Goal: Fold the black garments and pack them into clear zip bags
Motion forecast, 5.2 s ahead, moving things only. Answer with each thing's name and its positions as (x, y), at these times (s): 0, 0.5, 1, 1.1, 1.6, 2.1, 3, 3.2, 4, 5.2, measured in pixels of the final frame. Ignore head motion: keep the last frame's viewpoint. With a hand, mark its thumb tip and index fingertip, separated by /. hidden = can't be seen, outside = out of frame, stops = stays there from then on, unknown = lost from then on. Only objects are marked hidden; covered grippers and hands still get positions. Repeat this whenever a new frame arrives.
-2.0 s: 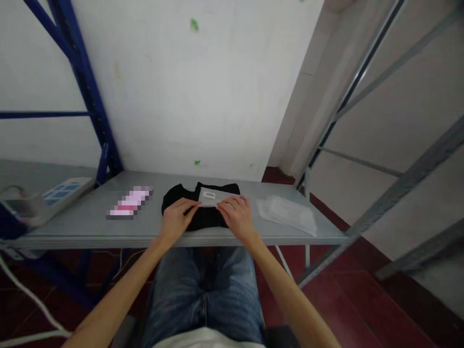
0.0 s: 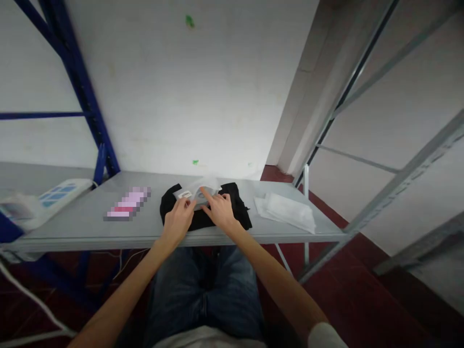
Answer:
small folded black garment: (220, 202) (220, 202) (220, 202) (220, 202) (224, 202) (223, 202) (209, 202) (205, 200) (207, 199) (210, 195)
left hand: (192, 209)/(196, 204) (195, 209)/(200, 201) (190, 207)/(194, 204) (189, 207)/(195, 203) (192, 207)/(197, 198) (193, 207)/(197, 198) (199, 210)/(206, 198) (194, 209)/(199, 195) (197, 205)/(196, 203) (222, 209)/(224, 208)
right hand: (203, 205)/(201, 189) (201, 203)/(196, 198) (210, 204)/(205, 202) (228, 196)/(226, 194) (225, 202)/(234, 211) (228, 197)/(230, 199) (208, 194)/(210, 192) (210, 201)/(211, 198) (221, 207)/(218, 201) (225, 204)/(222, 204)

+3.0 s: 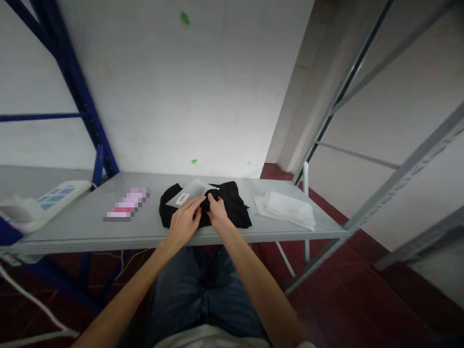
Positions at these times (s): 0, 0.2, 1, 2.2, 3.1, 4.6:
clear zip bag with white label: (192, 192) (194, 192) (202, 194) (200, 196) (205, 195) (216, 190)
small folded black garment: (208, 201) (204, 200) (206, 198) (207, 194) (211, 195) (218, 192)
left hand: (199, 209)/(206, 197) (193, 208)/(198, 195) (196, 204)/(196, 202) (222, 208)/(224, 207) (220, 206)/(220, 207) (200, 211)/(194, 199)
right hand: (207, 193)/(210, 191) (210, 200)/(211, 197) (220, 205)/(218, 200) (224, 203)/(221, 203) (225, 206)/(222, 205) (227, 212)/(225, 202)

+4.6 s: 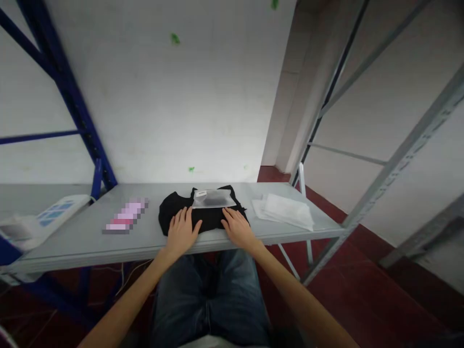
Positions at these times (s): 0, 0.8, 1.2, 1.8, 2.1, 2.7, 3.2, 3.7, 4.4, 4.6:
left hand: (198, 219)/(192, 208) (200, 226)/(200, 212) stops
right hand: (224, 218)/(222, 209) (215, 224)/(217, 210) stops

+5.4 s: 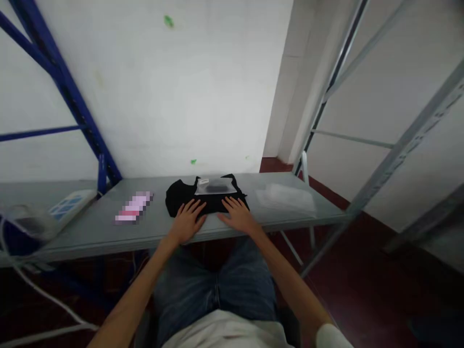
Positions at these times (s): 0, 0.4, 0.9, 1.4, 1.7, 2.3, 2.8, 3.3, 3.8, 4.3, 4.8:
clear zip bag with white label: (215, 186) (215, 186) (215, 186) (215, 186) (215, 186) (215, 186) (215, 186) (215, 188) (235, 180) (248, 179) (250, 178)
small folded black garment: (218, 188) (218, 188) (218, 188) (218, 188) (218, 188) (218, 188) (218, 188) (217, 190) (229, 186) (241, 182) (252, 178)
left hand: (204, 218)/(205, 206) (204, 218)/(205, 206) (204, 217)/(205, 206) (204, 217)/(205, 206) (204, 218)/(205, 206) (205, 218)/(205, 205) (206, 219)/(206, 206) (205, 219)/(205, 205) (205, 219)/(206, 206) (203, 219)/(205, 208) (194, 185)/(195, 181)
right hand: (217, 217)/(221, 202) (217, 216)/(221, 202) (217, 217)/(221, 202) (217, 217)/(220, 203) (217, 217)/(220, 203) (218, 218)/(221, 204) (218, 217)/(221, 203) (208, 196)/(209, 184) (231, 184)/(229, 176) (244, 179)/(244, 176) (228, 184)/(225, 178)

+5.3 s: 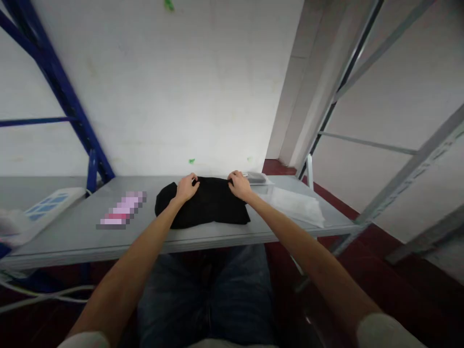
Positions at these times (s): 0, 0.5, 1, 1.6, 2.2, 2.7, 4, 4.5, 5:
left hand: (198, 183)/(198, 180) (188, 209)/(194, 206) (172, 190)/(169, 188) (167, 218)/(172, 209) (164, 219)/(168, 214) (169, 200)/(166, 201) (167, 201)/(159, 201) (174, 203)/(163, 202) (178, 186)/(168, 184)
right hand: (231, 183)/(228, 180) (238, 206)/(232, 204) (211, 207)/(208, 198) (235, 223)/(229, 214) (239, 210)/(234, 213) (238, 191)/(237, 194) (169, 212)/(184, 195) (168, 212)/(185, 194) (170, 212)/(192, 194)

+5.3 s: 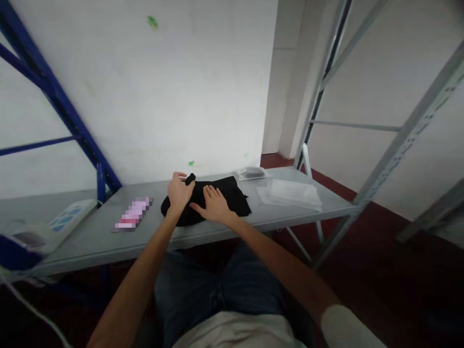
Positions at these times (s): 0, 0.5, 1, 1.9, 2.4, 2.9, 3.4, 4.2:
black garment: (205, 194) (221, 196) (218, 198) (216, 189) (226, 192) (218, 192) (214, 201) (220, 198)
left hand: (192, 182)/(186, 176) (224, 195)/(218, 190) (196, 199)/(192, 203) (215, 194)/(207, 185) (225, 203)/(222, 197) (210, 201)/(211, 196) (209, 209)/(209, 198) (210, 211)/(212, 198)
right hand: (191, 204)/(203, 188) (229, 183)/(228, 177) (205, 198)/(204, 188) (220, 178)/(219, 184) (234, 188)/(238, 184) (224, 189)/(228, 182) (212, 199)/(215, 189) (233, 194)/(233, 183)

